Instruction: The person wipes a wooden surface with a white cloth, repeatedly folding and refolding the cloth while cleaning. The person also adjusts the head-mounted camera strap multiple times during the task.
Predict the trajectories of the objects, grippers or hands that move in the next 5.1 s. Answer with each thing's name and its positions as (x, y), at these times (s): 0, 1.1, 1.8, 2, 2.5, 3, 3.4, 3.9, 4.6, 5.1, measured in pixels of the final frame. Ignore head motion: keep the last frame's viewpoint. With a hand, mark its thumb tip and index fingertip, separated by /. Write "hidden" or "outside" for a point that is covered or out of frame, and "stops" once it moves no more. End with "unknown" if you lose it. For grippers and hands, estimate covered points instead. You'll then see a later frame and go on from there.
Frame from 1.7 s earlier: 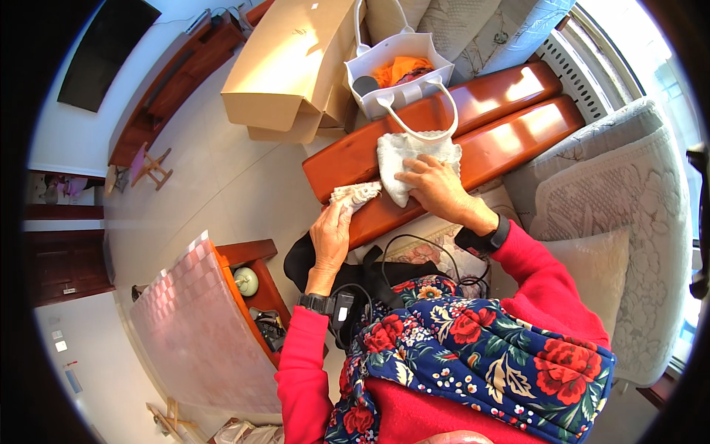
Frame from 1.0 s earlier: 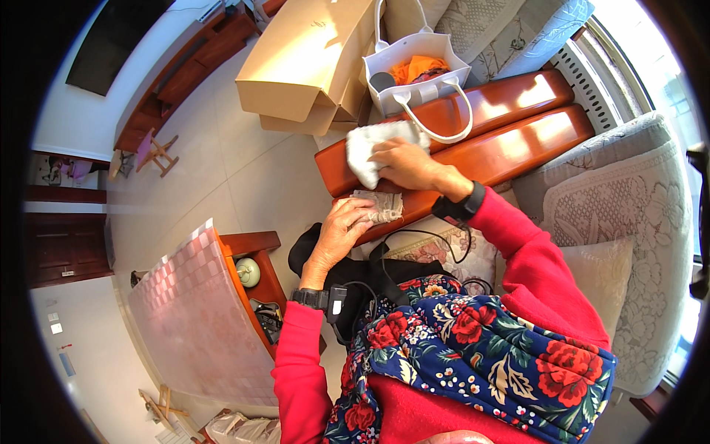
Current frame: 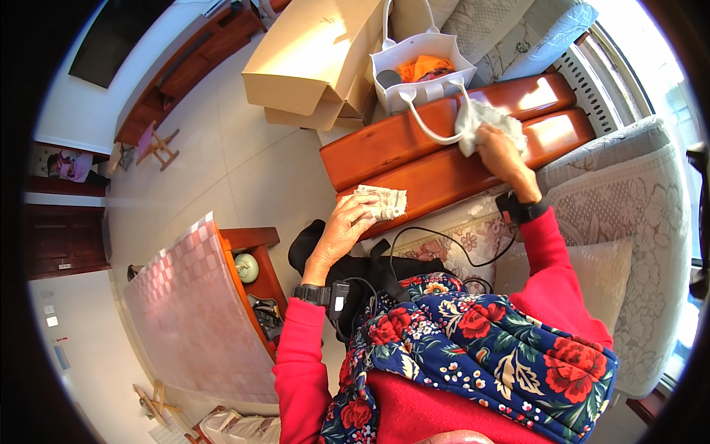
white scalloped-edge cloth: (488, 124) (464, 154) (464, 154) (464, 154) (464, 154) (464, 154) (434, 163) (442, 141) (476, 119) (476, 121)
folded beige rag: (382, 202) (380, 207) (380, 211) (380, 211) (380, 211) (382, 209) (379, 208) (340, 173) (380, 181) (336, 194)
left hand: (373, 221)/(375, 210) (372, 230)/(381, 210) (351, 184)/(347, 165) (352, 185)/(354, 164) (365, 189)/(375, 188) (373, 229)/(379, 209) (367, 232)/(382, 207) (322, 185)/(321, 176) (376, 204)/(380, 189) (319, 209)/(324, 196)
right hand: (482, 141)/(480, 140) (352, 67)/(334, 81) (319, 24)/(304, 28) (295, 13)/(280, 18) (327, 47)/(318, 51) (390, 111)/(387, 124) (433, 194)/(424, 158) (444, 172)/(440, 145) (467, 143)/(474, 120) (466, 144)/(475, 122)

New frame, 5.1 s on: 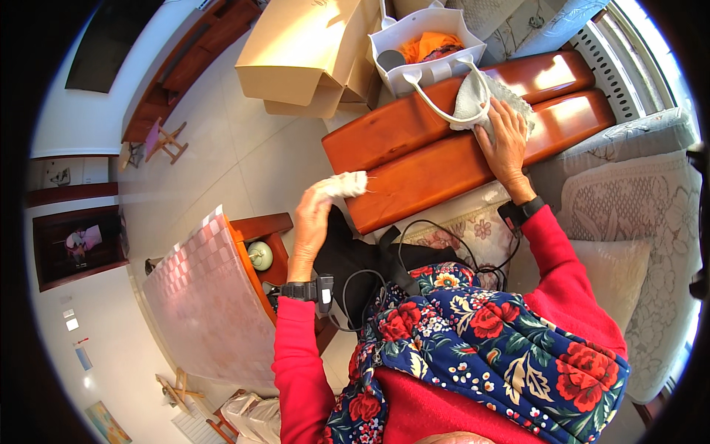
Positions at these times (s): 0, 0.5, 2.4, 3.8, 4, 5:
white scalloped-edge cloth: (489, 105) hidden hidden (490, 103) (487, 104) (476, 111)
folded beige rag: (342, 185) (345, 219) (401, 190) (402, 178) (403, 180) (389, 182)
left hand: (326, 200)/(331, 187) (340, 215)/(338, 215) (390, 216)/(401, 196) (394, 202)/(398, 191) (394, 203)/(399, 191) (387, 207)/(393, 194)

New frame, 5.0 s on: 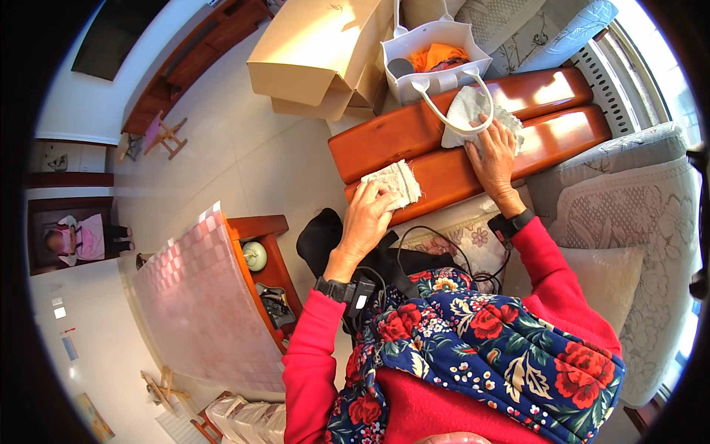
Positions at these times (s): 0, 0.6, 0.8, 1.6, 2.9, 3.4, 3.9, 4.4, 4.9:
left hand: (389, 210)/(396, 197) (387, 198)/(389, 189) (384, 192)/(386, 182) (396, 174)/(397, 149) (338, 147)/(337, 135) (338, 145)/(350, 130) (364, 146)/(366, 133) (374, 152)/(372, 139) (376, 159)/(377, 144)
right hand: (471, 143)/(476, 122) (443, 76)/(429, 73) (370, 26)/(354, 34) outside/(321, 3) (314, 23)/(300, 28) (309, 20)/(295, 21) (322, 21)/(309, 23) (329, 21)/(316, 23) (337, 22)/(325, 22)

